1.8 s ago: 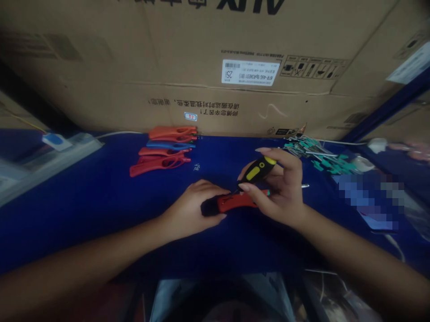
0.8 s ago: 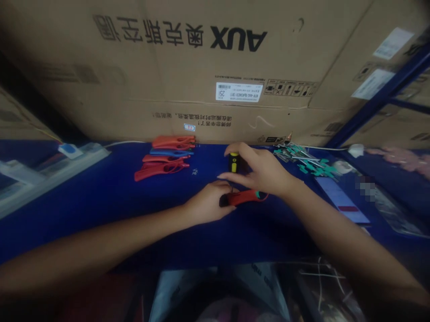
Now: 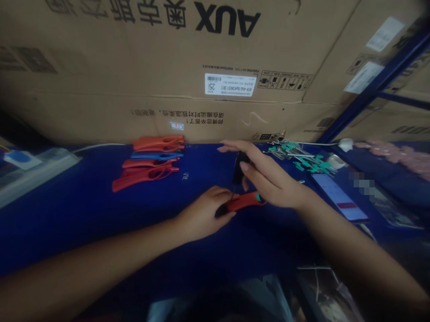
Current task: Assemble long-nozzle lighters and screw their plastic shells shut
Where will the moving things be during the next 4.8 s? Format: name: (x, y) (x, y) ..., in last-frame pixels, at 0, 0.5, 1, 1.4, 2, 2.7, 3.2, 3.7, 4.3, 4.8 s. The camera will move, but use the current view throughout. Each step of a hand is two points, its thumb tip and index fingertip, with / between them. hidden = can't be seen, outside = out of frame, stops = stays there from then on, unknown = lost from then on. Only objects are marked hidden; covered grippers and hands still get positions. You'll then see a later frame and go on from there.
black and yellow screwdriver: (239, 169) (250, 170) (251, 168) (251, 173) (248, 170) (245, 170) (249, 174) (241, 174) (242, 176) (247, 176)
right hand: (241, 169)/(224, 150) (244, 171)/(235, 153) (241, 170)/(237, 150) (243, 176)/(232, 158) (240, 177)/(233, 159) (244, 169)/(232, 153) (239, 182)/(232, 164) (246, 175)/(229, 159) (240, 183)/(230, 166) (240, 183)/(230, 166)

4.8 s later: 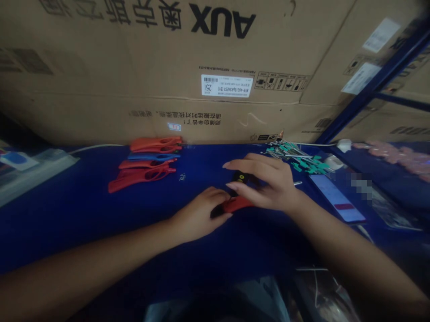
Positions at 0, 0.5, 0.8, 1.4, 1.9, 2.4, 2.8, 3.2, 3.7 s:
black and yellow screwdriver: (241, 178) (232, 175) (237, 176) (238, 172) (247, 180) (236, 178) (233, 177) (241, 175) (228, 177)
right hand: (234, 184)/(223, 168) (235, 181)/(219, 165) (229, 184)/(222, 167) (235, 176)/(224, 163) (233, 188)/(227, 173) (239, 175)/(225, 164) (235, 180)/(220, 162) (229, 187)/(222, 169) (224, 188)/(211, 174)

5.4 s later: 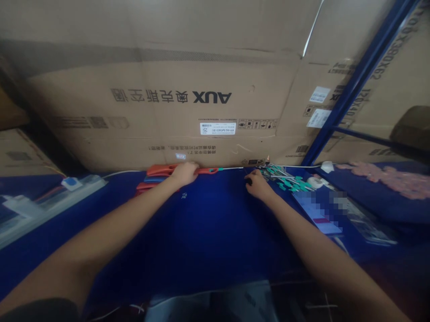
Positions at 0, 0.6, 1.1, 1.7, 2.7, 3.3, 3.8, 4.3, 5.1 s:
black and yellow screwdriver: (249, 182) (256, 180) (258, 181) stops
red lighter shell half: hidden hidden hidden (216, 207) (213, 204) (218, 216) (217, 216) (214, 214) (206, 225)
left hand: (202, 173)/(202, 166) (165, 170)/(166, 168) (170, 170)/(171, 172) (210, 210)/(214, 206) (206, 206)/(210, 196) (206, 205)/(208, 192) (206, 214)/(213, 205) (200, 208)/(209, 205) (198, 209)/(207, 206)
right hand: (247, 183)/(244, 179) (255, 183)/(256, 177) (237, 183)/(234, 176) (218, 213)/(221, 212) (223, 203)/(228, 200) (224, 205)/(234, 205) (227, 208)/(223, 198) (228, 206)/(226, 205) (272, 175)/(277, 171)

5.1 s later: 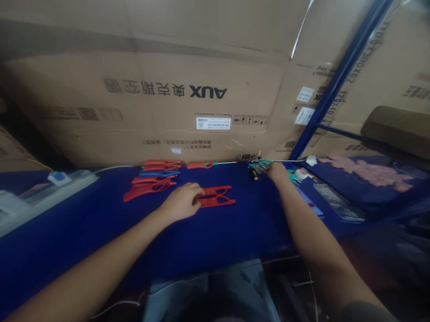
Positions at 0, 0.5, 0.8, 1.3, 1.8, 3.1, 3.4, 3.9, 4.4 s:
small igniter with wires: hidden (242, 156) (222, 173) (217, 182) (213, 184) (215, 192) stops
left hand: (196, 200)/(204, 197) (192, 204)/(200, 202) (194, 201)/(198, 198) (205, 189)/(205, 176) (208, 189)/(210, 182) (212, 198)/(210, 197) (210, 196)/(207, 199) (210, 194)/(206, 198) (209, 197)/(212, 190)
right hand: (264, 168)/(268, 165) (245, 160)/(243, 158) (227, 176)/(222, 175) (224, 183)/(221, 182) (224, 185)/(215, 184) (218, 193)/(217, 193) (217, 193)/(216, 193) (218, 193)/(212, 194) (221, 192)/(219, 190)

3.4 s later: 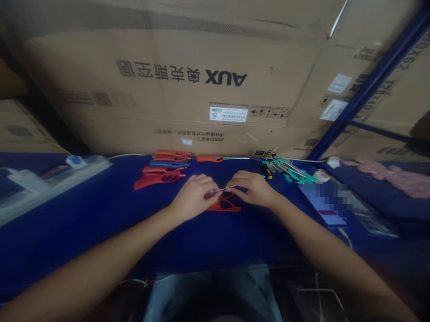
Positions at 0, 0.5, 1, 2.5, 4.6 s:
small igniter with wires: (225, 189) (225, 188) (225, 186) (226, 189) (224, 208)
left hand: (220, 192)/(217, 195) (220, 190)/(215, 194) (218, 193)/(222, 186) (217, 189)/(219, 189) (212, 205)/(214, 204)
right hand: (228, 190)/(226, 190) (229, 190)/(222, 190) (232, 189)/(230, 186) (236, 191)/(233, 192) (241, 209)/(241, 217)

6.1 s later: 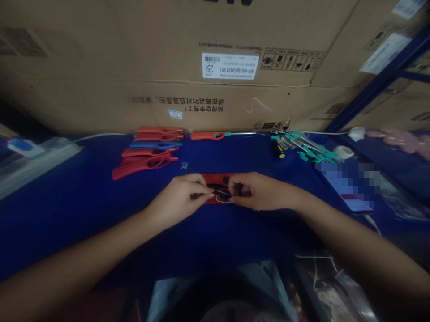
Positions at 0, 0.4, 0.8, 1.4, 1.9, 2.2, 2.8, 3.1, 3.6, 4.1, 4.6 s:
red lighter shell half: (218, 199) (217, 200) (217, 201) (218, 200) (215, 200) (214, 200) (222, 201) (222, 203) (221, 208) stops
left hand: (213, 195)/(216, 197) (211, 193)/(216, 195) (211, 194)/(216, 196) (216, 200)/(217, 194) (214, 193)/(217, 196) (213, 192)/(213, 190) (218, 203)/(221, 205) (218, 204)/(218, 205) stops
right hand: (231, 202)/(234, 198) (229, 205)/(235, 199) (229, 205)/(235, 199) (228, 205)/(235, 199) (228, 203)/(233, 199) (227, 203)/(233, 197) (228, 205)/(234, 199) (231, 204)/(235, 202) (239, 208)/(232, 210) (233, 205)/(231, 208) (234, 205)/(229, 209)

